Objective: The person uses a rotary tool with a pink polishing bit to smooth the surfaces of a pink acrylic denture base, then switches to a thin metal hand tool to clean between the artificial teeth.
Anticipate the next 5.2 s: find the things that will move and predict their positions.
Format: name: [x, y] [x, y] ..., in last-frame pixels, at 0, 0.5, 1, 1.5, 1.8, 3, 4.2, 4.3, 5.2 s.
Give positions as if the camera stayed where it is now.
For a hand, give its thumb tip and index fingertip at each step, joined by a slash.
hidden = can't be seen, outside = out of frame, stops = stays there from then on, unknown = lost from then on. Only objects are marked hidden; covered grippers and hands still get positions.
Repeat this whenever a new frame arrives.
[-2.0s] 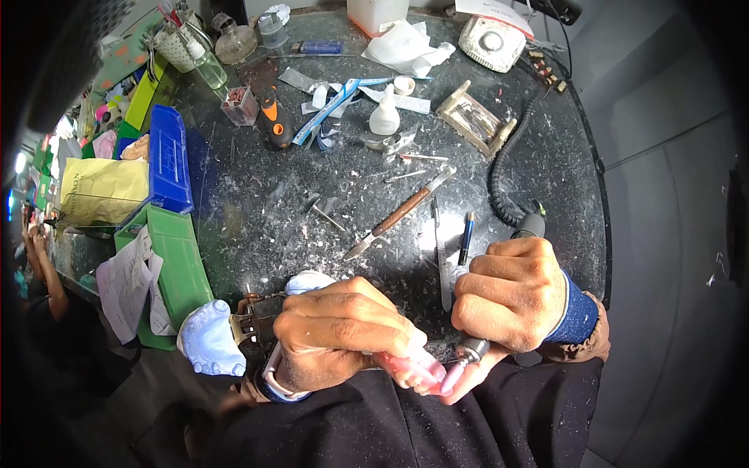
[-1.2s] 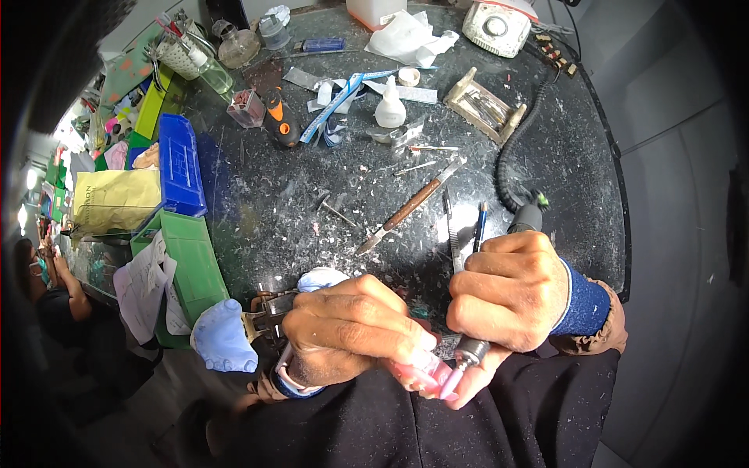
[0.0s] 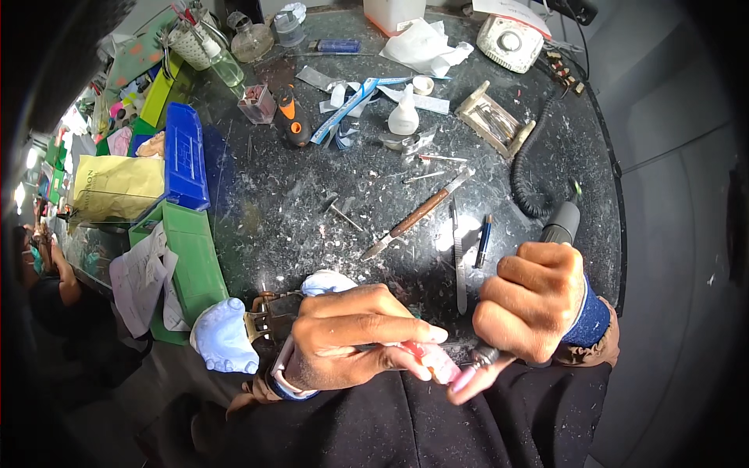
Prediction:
pink acrylic denture: [431, 359] [426, 353] [424, 350] [425, 348] [426, 354] [434, 363] [429, 340] [429, 335] [407, 308]
corded rotary tool with pink bit: [527, 290] [524, 285] [525, 283] [523, 279] [516, 281] [531, 280] [525, 277] [530, 272] [523, 267]
left hand: [426, 353]/[438, 326] [426, 361]/[438, 318] [424, 364]/[430, 316] [425, 362]/[433, 317] [425, 362]/[436, 322] [427, 370]/[427, 338] [424, 350]/[414, 315] [424, 341]/[415, 308] [402, 309]/[383, 301]
right hand: [452, 382]/[508, 316] [455, 387]/[517, 308] [453, 382]/[517, 303] [453, 363]/[510, 296] [451, 377]/[500, 300] [457, 364]/[508, 300] [449, 363]/[508, 297] [448, 358]/[515, 296] [433, 309]/[503, 277]

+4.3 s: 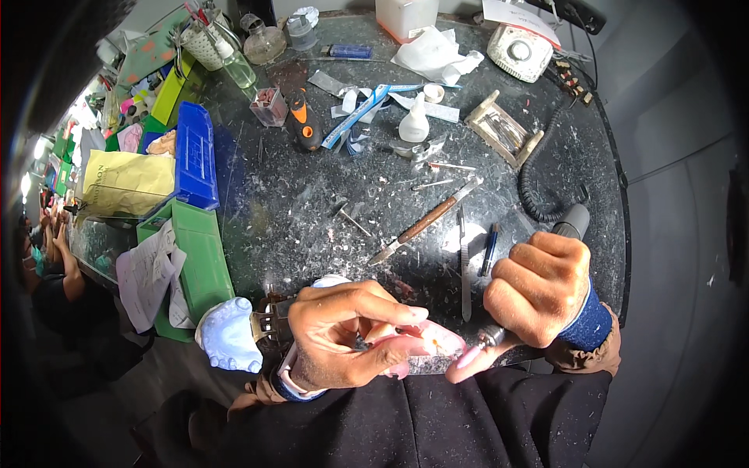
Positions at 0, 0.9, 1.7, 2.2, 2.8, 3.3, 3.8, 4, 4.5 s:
pink acrylic denture: [433, 340] [413, 314] [404, 290] [406, 283] [410, 281] [406, 279] [397, 302] [410, 297] [420, 282]
corded rotary tool with pink bit: [534, 281] [528, 277] [510, 287] [510, 282] [510, 282] [504, 284] [514, 299] [517, 291] [527, 292]
left hand: [428, 347]/[420, 314] [408, 314]/[389, 307] [391, 297]/[382, 284] [398, 295]/[391, 280] [400, 288]/[387, 280] [399, 290]/[386, 278] [367, 303]/[382, 248] [384, 319]/[399, 261] [412, 322]/[411, 276]
right hand: [451, 364]/[518, 304] [438, 315]/[508, 286] [424, 301]/[499, 293] [428, 296]/[497, 288] [431, 296]/[496, 286] [425, 300]/[490, 284] [442, 298]/[452, 259] [446, 294]/[454, 254] [454, 288]/[467, 258]

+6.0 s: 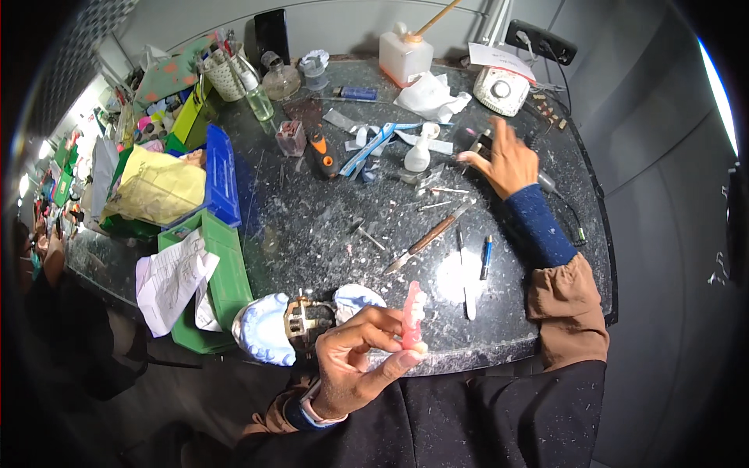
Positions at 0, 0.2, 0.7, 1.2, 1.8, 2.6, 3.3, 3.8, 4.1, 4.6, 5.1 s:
pink acrylic denture: [412, 317] [405, 333] [397, 375] [381, 384] [389, 377] [383, 370] [388, 370] [393, 376] stops
thin metal scalpel: [465, 271] [465, 271] [461, 276] [511, 370] [473, 411] [471, 427] [439, 413] [429, 417] [428, 416] [438, 405] [445, 413]
left hand: [416, 357]/[402, 351] [410, 374]/[395, 365] [408, 414]/[398, 402] [409, 405]/[391, 402] [407, 389]/[399, 384] [406, 382]/[399, 379] [395, 381]/[371, 355] [394, 394]/[371, 375] [397, 394]/[374, 381] [400, 384]/[377, 381] [400, 390]/[382, 388]
right hand: [460, 155]/[497, 124] [511, 204]/[499, 191] [472, 281]/[463, 276] [484, 397]/[525, 358] [429, 404]/[451, 398] [429, 382]/[443, 386] [413, 394]/[434, 398] [412, 402]/[421, 407] [408, 397]/[425, 402] [412, 390]/[436, 383] [410, 394]/[439, 396]

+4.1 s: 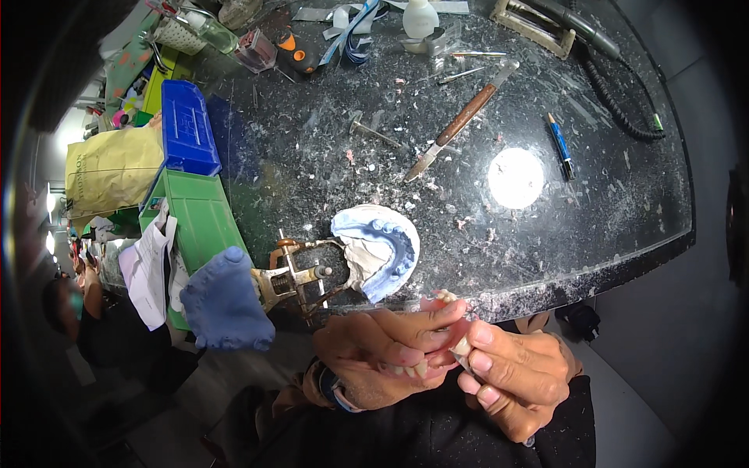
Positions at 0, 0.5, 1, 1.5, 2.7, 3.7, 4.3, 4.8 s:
pink acrylic denture: [435, 349] [432, 345] [433, 344] [433, 350] [439, 338] [466, 366] [435, 331] [442, 336]
thin metal scalpel: [487, 392] [503, 373] [512, 390] [501, 389] [551, 341] [589, 335] [603, 379] [546, 385]
left hand: [445, 363]/[409, 349] [448, 350]/[411, 352] [449, 358]/[419, 362] [440, 372]/[413, 362] [460, 363]/[469, 367] [412, 386]/[435, 320] [465, 333]/[454, 311] [469, 363]/[428, 337]
right hand: [458, 375]/[480, 389] [464, 363]/[499, 355] [459, 372]/[502, 381] [467, 367]/[498, 384] [506, 350]/[519, 358] [512, 351]/[523, 314] [577, 357]/[596, 328] [467, 392]/[516, 368]

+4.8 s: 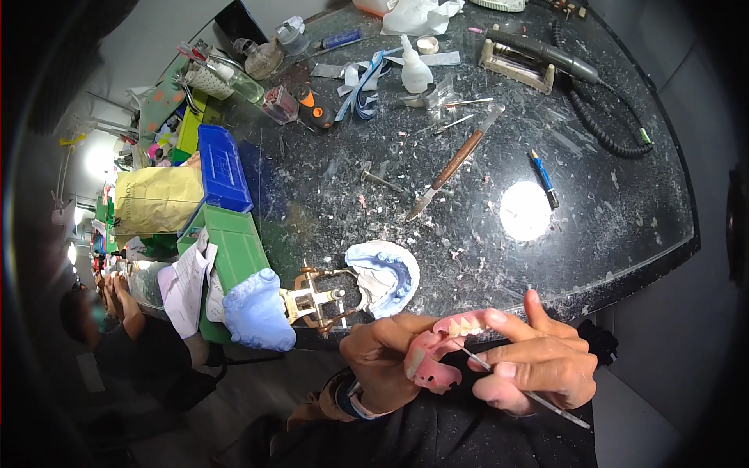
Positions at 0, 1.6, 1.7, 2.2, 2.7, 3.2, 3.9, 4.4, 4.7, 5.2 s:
pink acrylic denture: [435, 347] [431, 343] [429, 342] [429, 347] [423, 349] [446, 377] [480, 387] [480, 346] [475, 334] [473, 354]
thin metal scalpel: [518, 386] [508, 399] [504, 398] [516, 400] [561, 341] [566, 321] [550, 327] [541, 323] [543, 331] [540, 355]
left hand: [459, 373]/[423, 348] [433, 340]/[416, 346] [444, 344]/[418, 346] [459, 356]/[424, 342] [433, 353]/[446, 345] [464, 383]/[442, 354] [467, 384]/[473, 384] [461, 375]/[461, 373] [464, 350]/[455, 339] [463, 354]/[453, 349]
right hand: [455, 396]/[491, 370] [443, 383]/[450, 361] [445, 379]/[453, 356] [469, 351]/[472, 353] [528, 349]/[512, 344] [527, 329]/[509, 336] [506, 344]/[511, 329] [494, 380]/[495, 313] [486, 359]/[499, 318] [478, 382]/[488, 341]

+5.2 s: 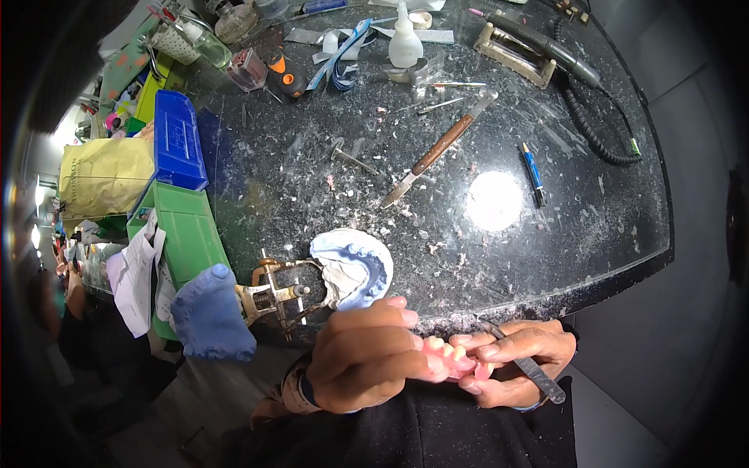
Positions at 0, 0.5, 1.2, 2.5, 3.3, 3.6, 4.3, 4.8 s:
pink acrylic denture: [454, 360] [465, 393] [437, 377] [377, 277] [412, 284] [425, 287] [436, 298] [442, 300]
corded rotary tool with pink bit: [548, 48] [548, 48] [548, 48] [519, 251] [516, 238] [513, 239] [508, 246] [517, 238]
thin metal scalpel: [523, 360] [536, 357] [479, 151] stops
left hand: [443, 360]/[434, 356] [412, 398]/[469, 327] [409, 451]/[428, 307] [435, 327]/[348, 248] [448, 368]/[377, 245] [446, 370]/[402, 243] [444, 374]/[447, 241] [442, 378]/[429, 264]
right hand: [457, 387]/[472, 348] [495, 386]/[481, 359] [500, 116]/[465, 89] [428, 330]/[495, 260] [446, 344]/[494, 249] [448, 350]/[491, 258] [459, 340]/[474, 261] [467, 346]/[487, 252]

